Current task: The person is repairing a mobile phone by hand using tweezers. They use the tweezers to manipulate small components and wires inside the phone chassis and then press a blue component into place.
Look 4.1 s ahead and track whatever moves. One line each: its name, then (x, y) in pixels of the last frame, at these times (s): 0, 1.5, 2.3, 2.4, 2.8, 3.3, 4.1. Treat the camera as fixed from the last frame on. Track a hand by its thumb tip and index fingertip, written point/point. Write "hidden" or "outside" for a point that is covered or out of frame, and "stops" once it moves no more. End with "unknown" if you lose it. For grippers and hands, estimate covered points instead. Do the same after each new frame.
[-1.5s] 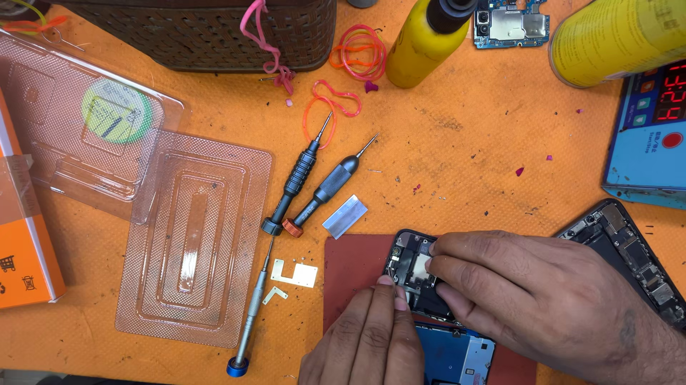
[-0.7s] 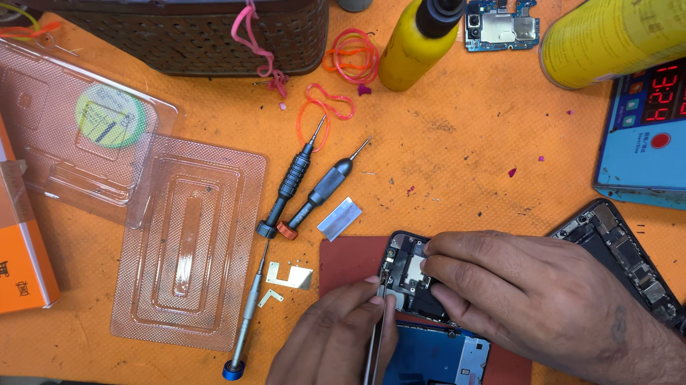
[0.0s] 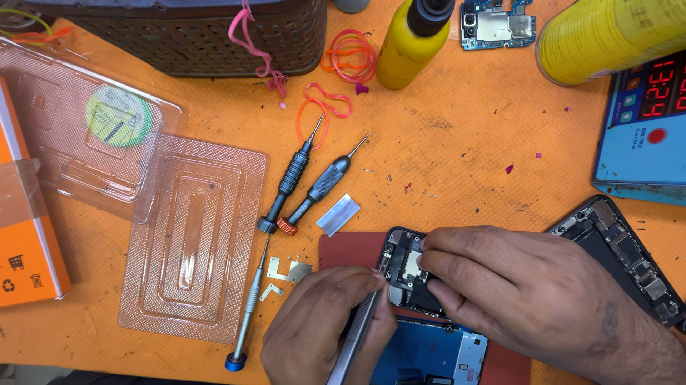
metal tweezers: (356, 337) (357, 349) stops
right hand: (439, 299)/(432, 260) (446, 297)/(430, 259) (445, 294)/(429, 259) (446, 294)/(431, 261) (448, 294)/(427, 259) (445, 290)/(425, 256) (453, 293)/(425, 258)

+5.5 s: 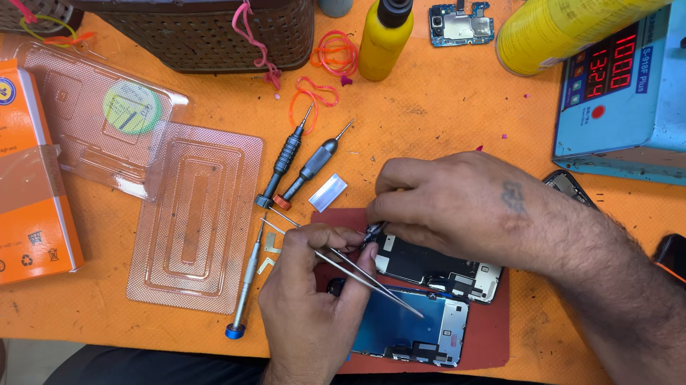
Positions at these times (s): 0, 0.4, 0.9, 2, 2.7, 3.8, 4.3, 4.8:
metal tweezers: (348, 267) (276, 308) (234, 314) (287, 315) (291, 324) (316, 333) (351, 349) (278, 326)
black phone screen assembly with flex cables: (434, 262) (428, 245) (427, 246) (424, 245) (428, 265) (426, 255) stops
left hand: (373, 251)/(335, 241) (326, 279)/(287, 267) (280, 320)/(255, 288) (313, 291)/(302, 268) (318, 306)/(326, 279) (356, 288)/(350, 284) (377, 304)/(372, 289) (347, 287)/(347, 278)
right hand: (392, 236)/(377, 216) (418, 264)/(417, 200) (418, 281)/(418, 205) (429, 263)/(409, 220) (432, 286)/(425, 244) (434, 276)/(421, 234) stops

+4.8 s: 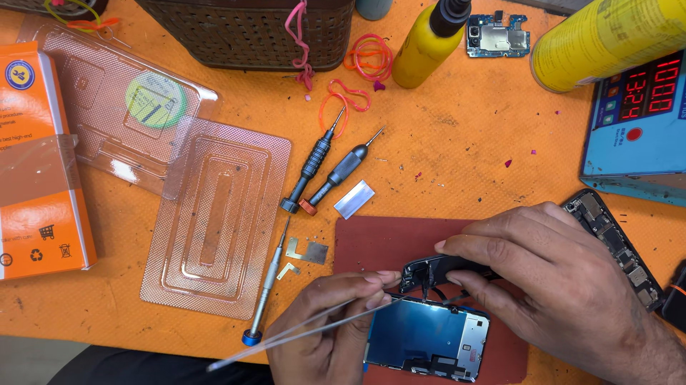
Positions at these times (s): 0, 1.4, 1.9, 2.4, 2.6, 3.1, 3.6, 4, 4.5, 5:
metal tweezers: (300, 333) (302, 298) (368, 353) (313, 284) (311, 272) (336, 347) (313, 264) (303, 313) (373, 359) (311, 327)
left hand: (371, 294)/(371, 285) (374, 291)/(369, 279) (400, 309)/(399, 297) (380, 282)/(383, 275) (378, 279)/(384, 272) (394, 303)/(393, 290) (374, 281)/(384, 270) (375, 292)/(375, 282) (408, 310)/(397, 298) (382, 296)/(383, 288)
right hand: (460, 287)/(450, 247) (466, 290)/(465, 249) (459, 283)/(459, 244) (459, 286)/(458, 247) (461, 288)/(457, 248) (459, 282)/(457, 246) (460, 288)/(458, 251) (458, 286)/(456, 251) stops

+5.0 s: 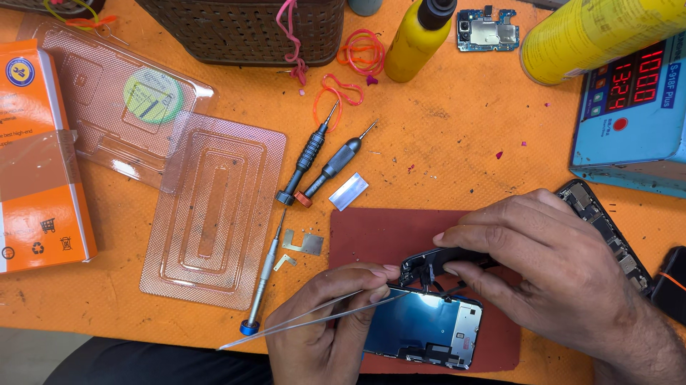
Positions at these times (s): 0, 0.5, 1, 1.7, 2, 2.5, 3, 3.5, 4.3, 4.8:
metal tweezers: (308, 319) (339, 341) (304, 316) (295, 301) (302, 300) (304, 299) (307, 299) (314, 336) (349, 346) (334, 344)
black phone screen assembly with flex cables: (450, 259) (451, 259) (449, 257) (444, 238) (437, 242) (447, 242) (449, 236) (459, 251) (456, 256) (455, 258)
left hand: (377, 289)/(378, 280) (381, 295)/(381, 282) (377, 287)/(375, 278) (358, 275)/(354, 265) (362, 272)/(354, 259) (363, 270)/(358, 258) (364, 271)/(359, 259) (374, 288)/(368, 276) (387, 300)/(379, 289) (388, 299)/(383, 283)
right hand: (453, 277)/(449, 239) (452, 277)/(448, 239) (452, 278)/(446, 237) (440, 258)/(423, 202) (437, 256)/(411, 212) (431, 255)/(416, 226) (452, 261)/(441, 185) (462, 275)/(456, 234) (461, 282)/(461, 242) (460, 280)/(463, 243)

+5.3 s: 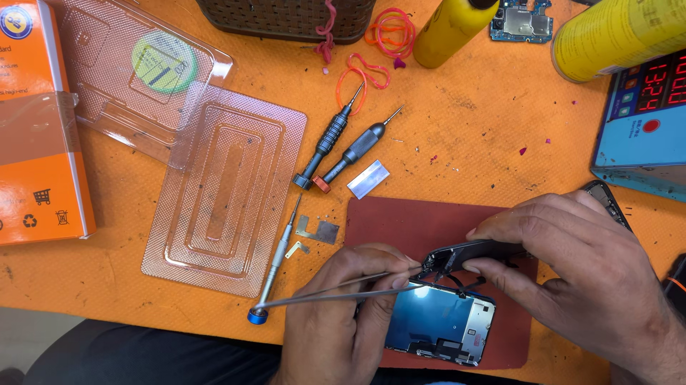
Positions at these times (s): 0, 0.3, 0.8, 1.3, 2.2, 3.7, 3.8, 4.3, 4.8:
metal tweezers: (338, 294) (336, 315) (361, 335) (424, 337) (476, 344) (457, 344) (376, 333) (440, 340) (364, 283)
black phone screen assembly with flex cables: (474, 252) (475, 250) (515, 253) (530, 246) (522, 238) (517, 248) (514, 249) (514, 249) (514, 255)
left hand: (400, 277)/(398, 267) (399, 279)/(398, 269) (439, 293)/(430, 286) (471, 297)/(463, 286) (470, 313)/(475, 291) (467, 316)/(466, 295) (451, 284)/(448, 272) (456, 311)/(460, 291) (438, 280)/(432, 276)
right hand: (478, 276)/(483, 240) (477, 270)/(485, 237) (526, 269)/(534, 231) (540, 261)/(543, 222) (514, 258)/(526, 225) (519, 263)/(528, 230) (518, 266)/(527, 231) (515, 264)/(526, 229) (515, 267)/(527, 236)

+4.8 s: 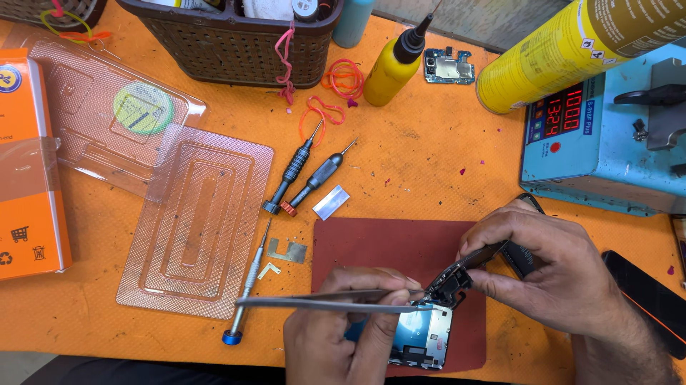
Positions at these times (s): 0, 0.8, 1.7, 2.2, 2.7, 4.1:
metal tweezers: (332, 303) (340, 270) (324, 328) (321, 327) (348, 343) (328, 297)

